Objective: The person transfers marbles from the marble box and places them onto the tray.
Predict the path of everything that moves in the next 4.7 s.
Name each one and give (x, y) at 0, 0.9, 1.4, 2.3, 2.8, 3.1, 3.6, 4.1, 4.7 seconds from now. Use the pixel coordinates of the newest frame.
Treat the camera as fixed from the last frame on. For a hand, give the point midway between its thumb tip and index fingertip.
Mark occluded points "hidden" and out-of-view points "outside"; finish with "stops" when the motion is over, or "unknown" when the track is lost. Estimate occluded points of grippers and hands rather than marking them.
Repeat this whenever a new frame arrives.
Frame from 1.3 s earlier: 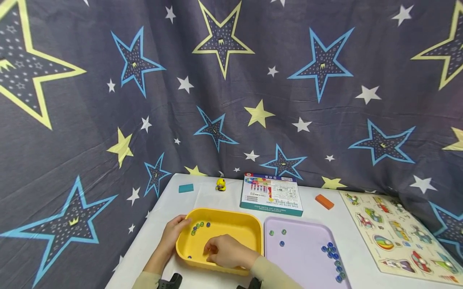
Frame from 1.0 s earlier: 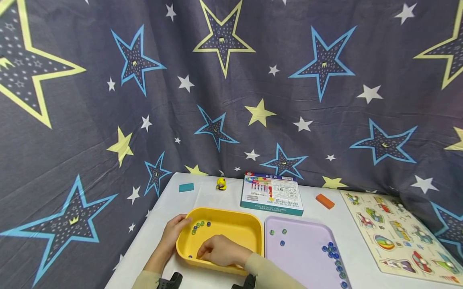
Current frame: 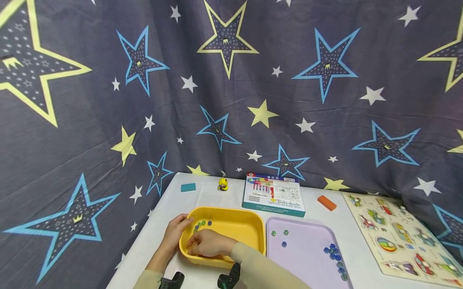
blue glass marble: (192, 255) (190, 252) (209, 238) (259, 215) (281, 222) (293, 225) (294, 233) (310, 246) (336, 265)
right hand: (194, 253) (196, 254) (215, 240) (266, 216) (288, 225) (299, 226) (302, 233) (298, 224) (239, 227)

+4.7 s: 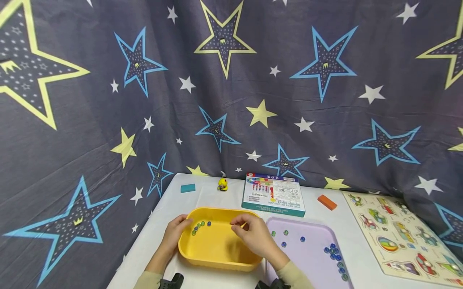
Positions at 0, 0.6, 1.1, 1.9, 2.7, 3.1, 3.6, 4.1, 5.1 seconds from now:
green glass marble: (194, 233) (194, 233) hidden hidden (194, 235) (193, 236) (195, 236) (212, 235) (281, 219)
right hand: (238, 227) (205, 230) (200, 234) (198, 242) (200, 239) (199, 239) (200, 236) (217, 236) (287, 220)

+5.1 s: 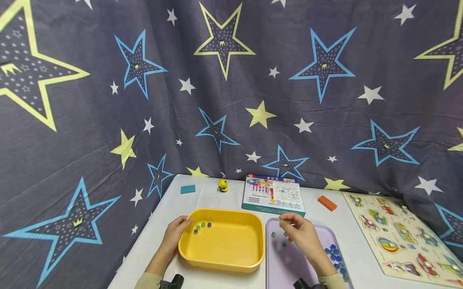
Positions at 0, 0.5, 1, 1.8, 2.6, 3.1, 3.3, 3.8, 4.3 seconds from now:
green glass marble: (280, 219) (299, 223) (294, 231) (294, 235) (304, 245) (315, 256) stops
right hand: (287, 221) (306, 224) (302, 233) (301, 237) (288, 222) (247, 227) (231, 231) (214, 240) (205, 227)

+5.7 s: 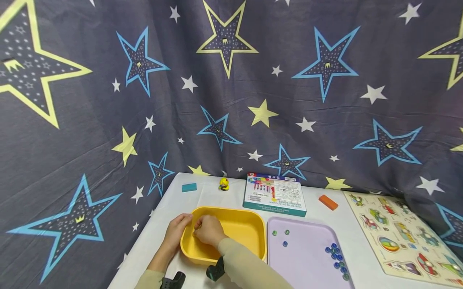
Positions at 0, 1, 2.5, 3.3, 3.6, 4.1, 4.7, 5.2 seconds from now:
blue glass marble: (195, 231) (196, 234) (255, 220) (293, 218) (290, 228) (287, 231) hidden hidden
right hand: (201, 233) (202, 236) (258, 222) (298, 220) (298, 227) (297, 232) (298, 223) (276, 217)

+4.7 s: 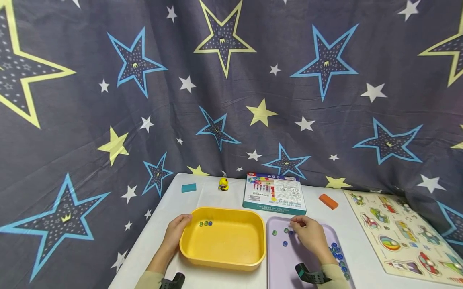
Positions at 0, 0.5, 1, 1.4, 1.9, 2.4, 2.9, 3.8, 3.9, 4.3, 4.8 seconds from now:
green glass marble: (202, 224) (202, 224) (202, 224) (202, 224) (202, 224) (202, 224) (202, 224) (202, 224) (202, 224) (192, 254) (191, 254)
right hand: (298, 223) (275, 217) (240, 229) (220, 229) (216, 229) (212, 231) (208, 232) (200, 243) (199, 246) (200, 257) (201, 257)

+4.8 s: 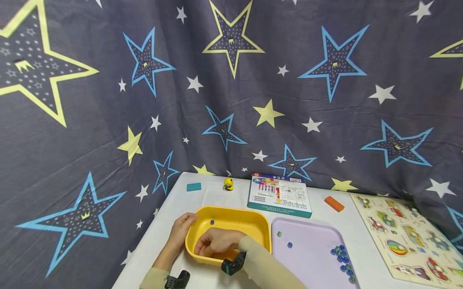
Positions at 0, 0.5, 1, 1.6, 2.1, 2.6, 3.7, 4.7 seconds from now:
green glass marble: (197, 252) (218, 236) (255, 227) (296, 226) (295, 232) hidden (324, 255) (324, 255)
right hand: (206, 255) (224, 238) (259, 228) (302, 228) (302, 235) (284, 221) (217, 247) (202, 253)

